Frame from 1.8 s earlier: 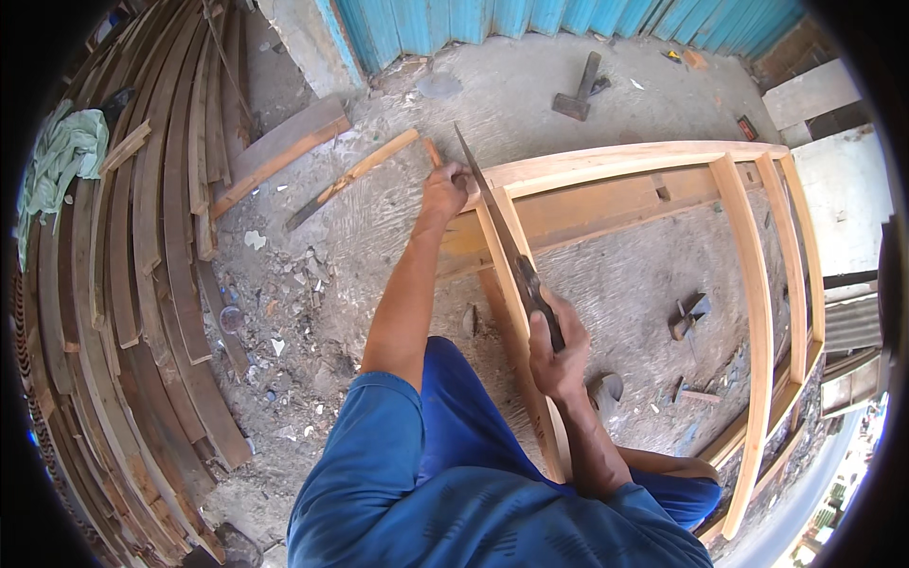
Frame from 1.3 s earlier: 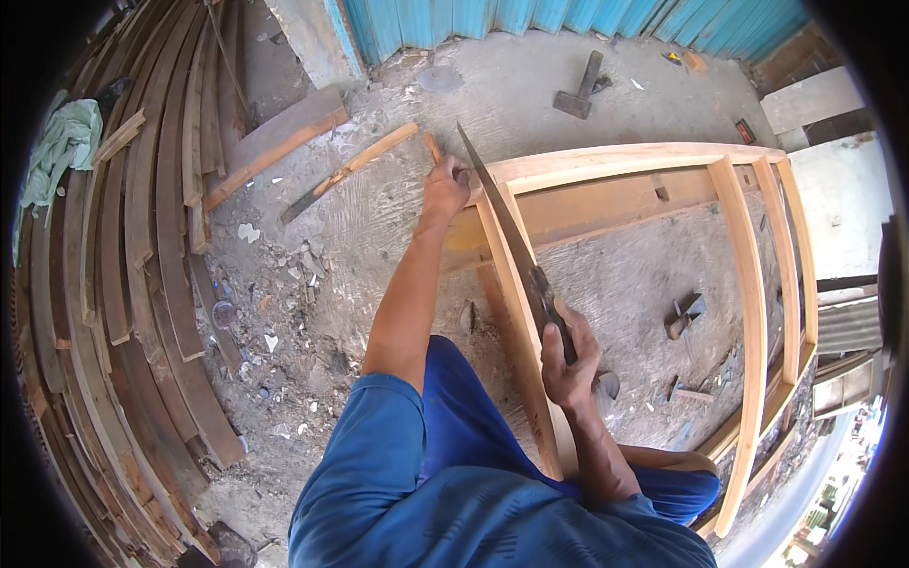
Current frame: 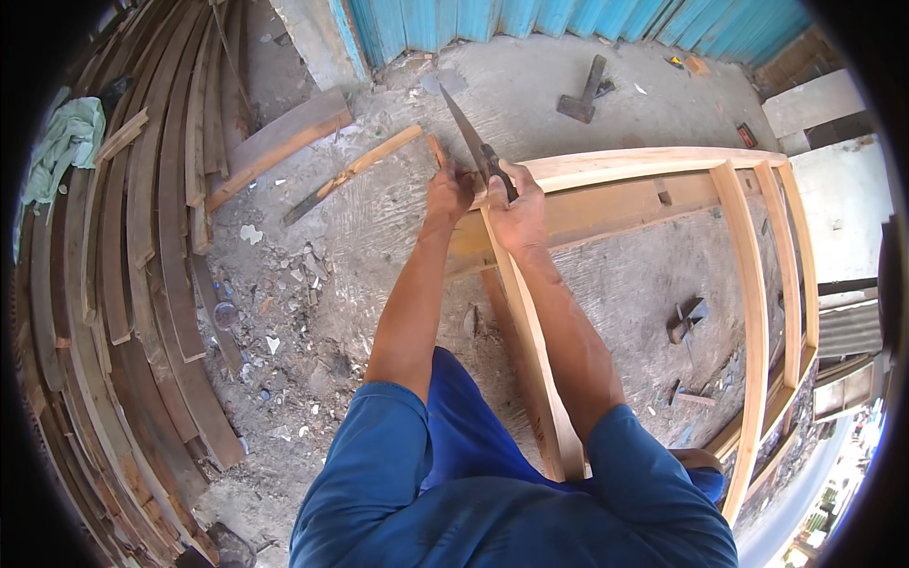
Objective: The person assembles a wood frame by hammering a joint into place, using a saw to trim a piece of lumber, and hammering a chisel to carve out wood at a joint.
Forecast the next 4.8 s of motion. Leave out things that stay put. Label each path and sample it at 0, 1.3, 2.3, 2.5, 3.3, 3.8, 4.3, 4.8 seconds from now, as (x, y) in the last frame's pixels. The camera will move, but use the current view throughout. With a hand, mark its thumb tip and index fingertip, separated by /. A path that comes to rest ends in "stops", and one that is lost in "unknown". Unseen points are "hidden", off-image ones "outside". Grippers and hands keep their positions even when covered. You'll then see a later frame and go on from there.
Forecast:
hand saw: (474, 145) (494, 221) (479, 173) (515, 267) (489, 187) (515, 258) (513, 267) (511, 266)
right hand: (500, 192)/(508, 180) (529, 296)/(534, 273) (511, 224)/(516, 207) (547, 347)/(550, 324) (496, 215)/(502, 193) (536, 327)/(544, 300) (545, 344)/(548, 321) (545, 352)/(547, 328)

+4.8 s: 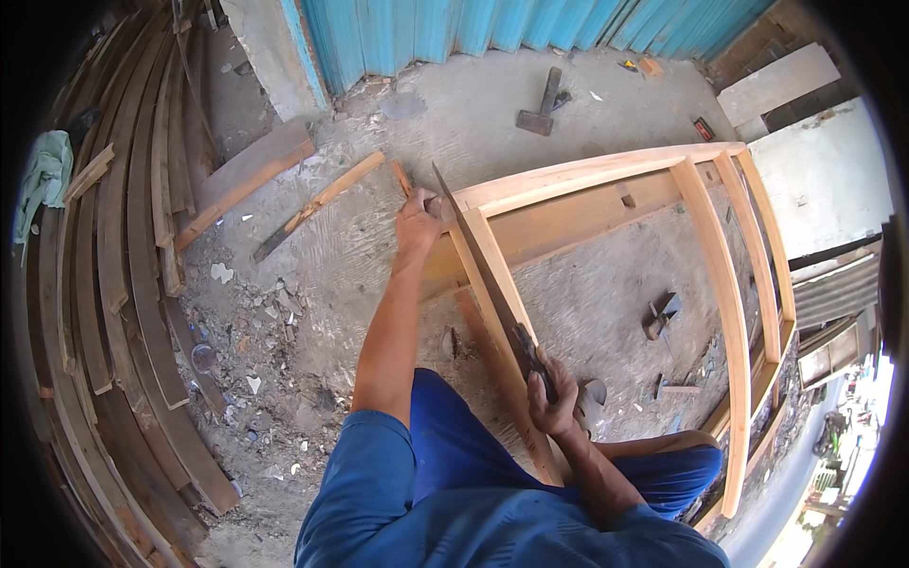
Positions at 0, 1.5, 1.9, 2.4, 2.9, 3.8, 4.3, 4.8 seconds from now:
hand saw: (491, 284) (487, 274) (471, 162) (787, 306) (753, 288) (578, 105) (486, 130) (458, 136)
light wooden frame: (596, 170) (596, 170) (596, 170) (606, 172) (604, 169) (604, 170) (587, 187) (589, 181)
left hand: (436, 200)/(431, 198) (437, 200)/(431, 199) (437, 199)/(433, 197) (524, 275)/(512, 250) (549, 336)/(537, 319) (505, 297)/(467, 294) (509, 305)/(472, 303) (503, 299)/(464, 299)
right hand: (532, 365)/(532, 342) (520, 343)/(520, 323) (521, 222)/(527, 203) (796, 364)/(804, 334) (751, 336)/(756, 318) (573, 154)/(560, 113) (462, 163)/(450, 150) (519, 167)/(520, 164)

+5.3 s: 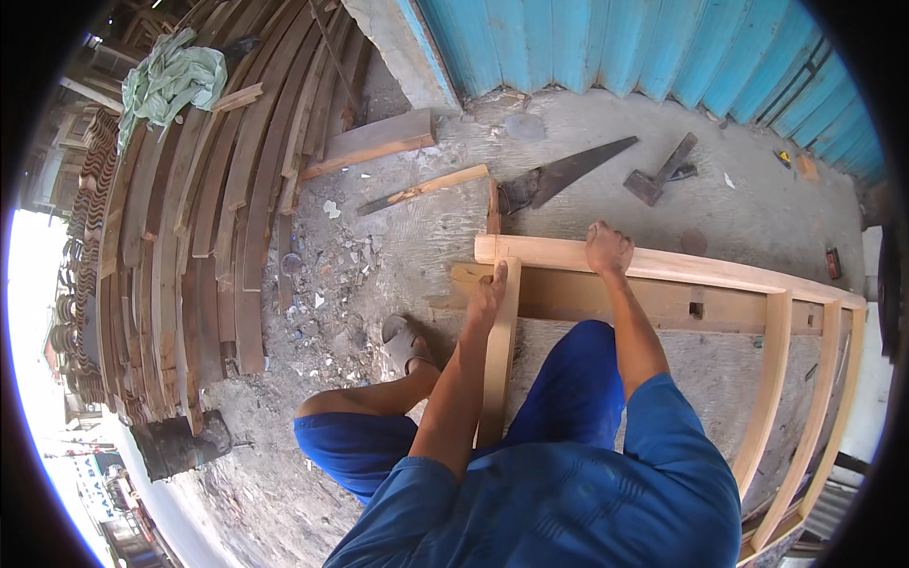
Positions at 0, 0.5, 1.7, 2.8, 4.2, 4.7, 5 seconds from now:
light wooden frame: (675, 268) (684, 273) (654, 289) (679, 263) stops
hatchet with dark handle: (659, 173) (659, 173) (655, 179) (517, 253) (364, 74) (345, 86) (304, 198)
wood-handled chisel: (682, 173) (682, 173) (693, 180) (537, 275) (407, 244) stops
left hand: (506, 271)/(491, 274) (497, 265)/(497, 276) (502, 282)/(500, 293) (560, 280)/(557, 243) (406, 219)/(407, 224) (406, 216)/(407, 220) (409, 223)/(411, 225)
right hand: (594, 228)/(598, 231) (596, 235)/(597, 237) (671, 201)/(672, 196) (547, 202)/(542, 219) (242, 185)/(250, 152) (168, 210)/(178, 191) (219, 220)/(214, 204)

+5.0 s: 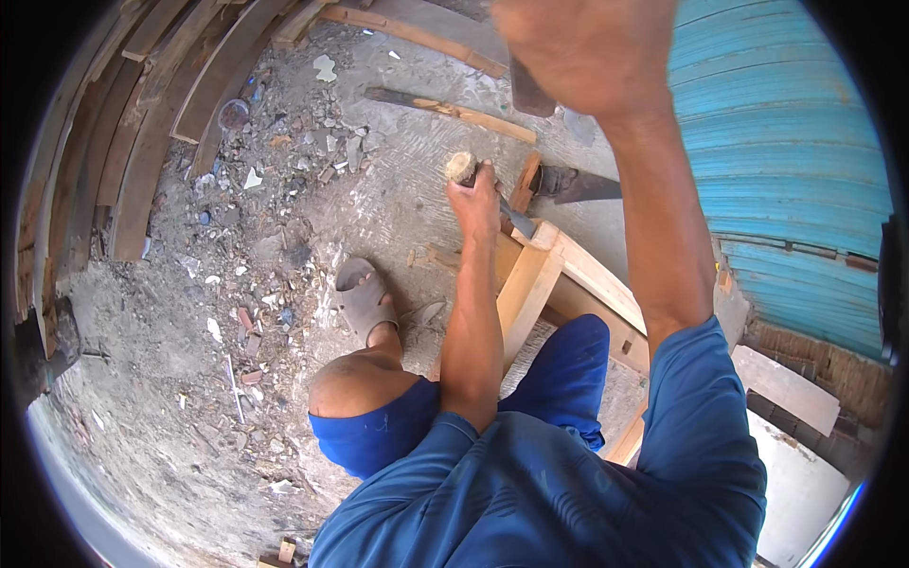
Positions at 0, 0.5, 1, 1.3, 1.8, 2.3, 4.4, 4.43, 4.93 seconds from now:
hatchet with dark handle: (533, 85) (442, 77) (563, 42) (568, 38) (536, 18) (491, 74) (574, 148) (582, 158) (635, 315)
wood-handled chisel: (490, 196) (502, 206) (483, 196) (485, 192) (496, 182) (519, 195) (512, 206) (507, 204) (512, 244)
left hand: (486, 161)/(482, 163) (500, 172)/(492, 175) (467, 162)/(464, 167) (471, 158)/(470, 165) (489, 144)/(482, 147) (511, 157)/(504, 156) (525, 171)/(523, 172) (527, 171)/(524, 170) (523, 262)/(531, 235)
right hand: outside (491, 119)/(486, 86) (556, 75)/(529, 27) (559, 71)/(537, 12) (500, 48)/(496, 11) (527, 126)/(526, 88) (573, 200)/(574, 172) (579, 206)/(580, 179) (616, 318)/(620, 316)

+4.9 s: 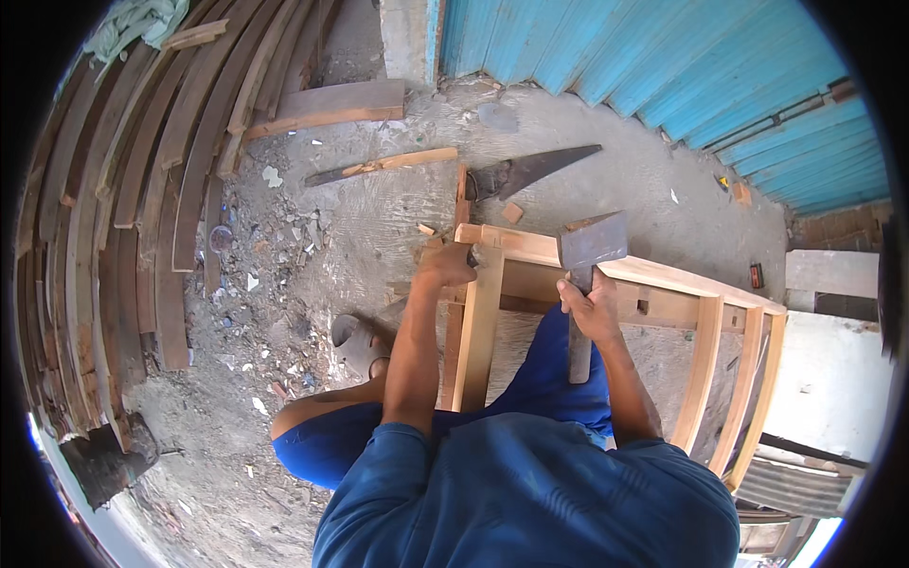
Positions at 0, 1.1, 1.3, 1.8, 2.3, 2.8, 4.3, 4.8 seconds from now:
hatchet with dark handle: (584, 273) (794, 390) (801, 369) (677, 265) (603, 278) (793, 309) (586, 295) (746, 322)
wood-handled chisel: (454, 257) (527, 213) (526, 222) (533, 218) (545, 223) (530, 228) (456, 203) (519, 190)
left hand: (468, 269)/(473, 241) (549, 228)/(541, 217) (548, 236)/(542, 223) (558, 242)/(547, 220) (569, 252)/(550, 209) (546, 256)/(524, 211) (488, 221)/(484, 206) (547, 195)/(539, 188)
right hand: (562, 285)/(569, 280) (803, 392)/(814, 374) (828, 398)/(829, 385) (667, 277)/(667, 265) (630, 277)/(639, 253) (774, 276)/(764, 267) (572, 309)/(572, 300) (723, 311)/(728, 314)

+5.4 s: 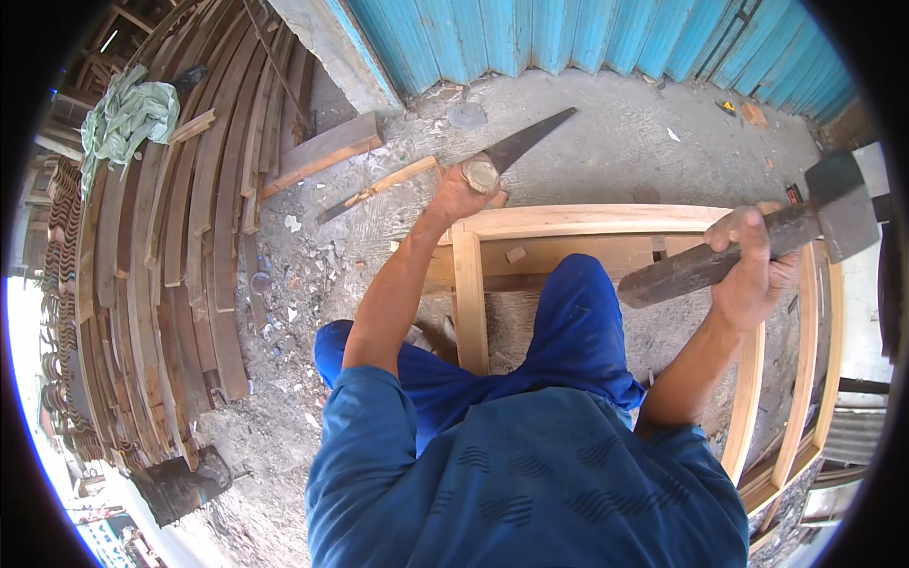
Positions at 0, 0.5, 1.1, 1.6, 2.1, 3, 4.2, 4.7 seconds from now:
hatchet with dark handle: (774, 234) (574, 193) (552, 208) (541, 209) (616, 180) (537, 238) (500, 228) (616, 178)
wood-handled chisel: (474, 182) (487, 177) (475, 181) (479, 187) (494, 190) (388, 200) (443, 215) (448, 188)
left hand: (499, 181)/(489, 175) (510, 188)/(497, 159) (502, 200)/(472, 164) (506, 205)/(490, 168) (507, 209)/(495, 183) (409, 181)/(401, 178) (461, 206)/(456, 198) (475, 183)/(463, 178)
right hand: (754, 209)/(756, 213) (564, 210)/(575, 195) (546, 218)/(559, 190) (568, 202)/(577, 193) (584, 196)/(594, 184) (521, 254)/(525, 246) (515, 251)/(524, 233) (578, 206)/(588, 200)

